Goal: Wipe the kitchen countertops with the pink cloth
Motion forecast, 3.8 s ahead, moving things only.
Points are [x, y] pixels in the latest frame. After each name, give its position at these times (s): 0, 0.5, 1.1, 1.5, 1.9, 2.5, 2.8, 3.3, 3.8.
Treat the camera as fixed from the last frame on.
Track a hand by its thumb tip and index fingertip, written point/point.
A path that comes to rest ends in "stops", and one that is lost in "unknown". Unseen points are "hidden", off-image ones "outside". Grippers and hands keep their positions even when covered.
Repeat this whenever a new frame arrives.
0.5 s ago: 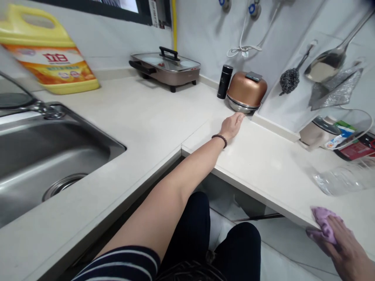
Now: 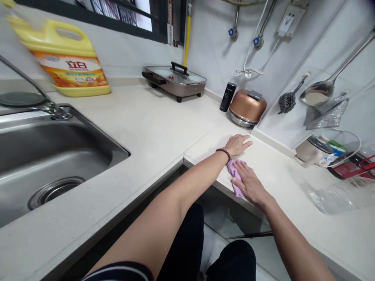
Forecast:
pink cloth: [236, 176] [247, 163] [228, 140] [227, 140] [226, 140] [279, 196] [295, 202] [243, 142] [294, 179]
clear plastic bottle: [339, 197] [339, 197] [346, 193] [281, 177] [331, 187] [365, 210] stops
left hand: [251, 142]/[250, 138] [256, 159]/[259, 149] [242, 148]/[231, 139] [242, 149]/[230, 138] [241, 147]/[230, 136] [293, 216]/[291, 197] [306, 217]/[308, 207] [253, 147]/[248, 141] [307, 190]/[303, 180]
right hand: [234, 177]/[234, 164] [259, 154]/[264, 149] [337, 182]/outside [279, 185]/[281, 164] [318, 184]/[349, 175] [374, 235]/outside [353, 230]/[359, 225] [355, 236]/[353, 232] [352, 233]/[344, 231]

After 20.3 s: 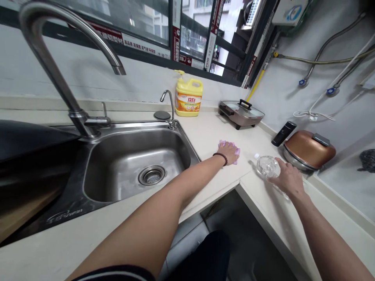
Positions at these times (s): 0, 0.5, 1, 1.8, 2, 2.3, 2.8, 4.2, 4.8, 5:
pink cloth: [230, 151] [232, 146] [264, 169] [229, 132] [210, 127] [205, 128] [213, 140] [215, 162] [226, 143] [218, 136]
clear plastic bottle: [268, 166] [294, 186] [340, 222] stops
left hand: [238, 155]/[237, 149] [241, 150]/[239, 144] [272, 177]/[272, 171] [236, 134]/[234, 130] [220, 127]/[216, 124] [213, 129]/[210, 126] [222, 143]/[220, 138] [222, 168]/[224, 158] [234, 146]/[232, 141] [226, 137]/[222, 134]

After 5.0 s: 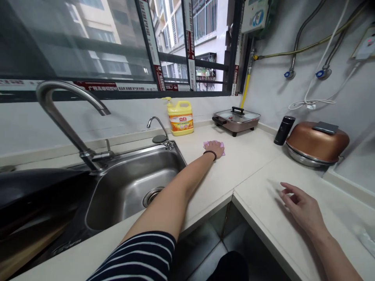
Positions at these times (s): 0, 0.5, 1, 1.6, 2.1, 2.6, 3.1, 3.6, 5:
pink cloth: [214, 148] [249, 152] [244, 138] [286, 167] [236, 160] [274, 199] [293, 179] [251, 176] [324, 198]
left hand: [222, 147]/[219, 144] [258, 155]/[257, 150] [253, 140]/[251, 137] [296, 174]/[296, 166] [244, 164]/[245, 158] [286, 213]/[288, 196] [306, 194]/[309, 182] [259, 183]/[262, 174] [330, 212]/[343, 208]
right hand: [280, 193]/[280, 186] [275, 194]/[274, 187] [269, 197]/[265, 190] [280, 192]/[275, 188] [290, 191]/[284, 189] [311, 185]/[302, 186] [322, 184]/[310, 186] [310, 184]/[301, 189] [297, 185]/[290, 186]

